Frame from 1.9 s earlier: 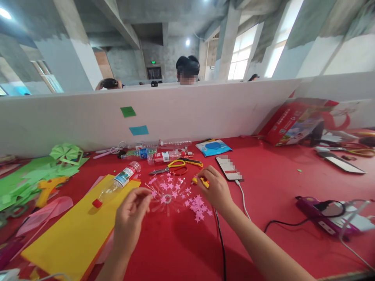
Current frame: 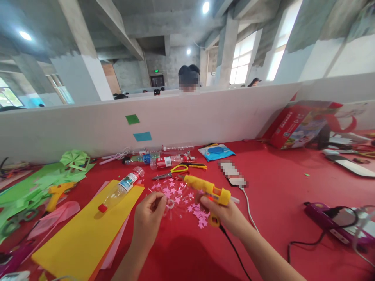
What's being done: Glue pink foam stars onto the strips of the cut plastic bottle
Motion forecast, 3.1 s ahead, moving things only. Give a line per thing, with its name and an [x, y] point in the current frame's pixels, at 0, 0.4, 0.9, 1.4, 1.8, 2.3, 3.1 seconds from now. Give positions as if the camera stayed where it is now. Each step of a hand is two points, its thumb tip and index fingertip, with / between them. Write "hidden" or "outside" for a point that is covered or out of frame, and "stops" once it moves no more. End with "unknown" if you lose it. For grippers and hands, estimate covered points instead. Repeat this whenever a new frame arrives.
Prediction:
yellow hot glue gun with black cord: [209, 192] [198, 204] [197, 201] [199, 203] [199, 203] [199, 200] [201, 185]
right hand: [201, 195]/[197, 196] [189, 210]/[188, 217] [188, 210]/[187, 216] [188, 212]/[187, 216] [187, 211]/[183, 213] [187, 208]/[182, 210] [208, 192]/[205, 188]

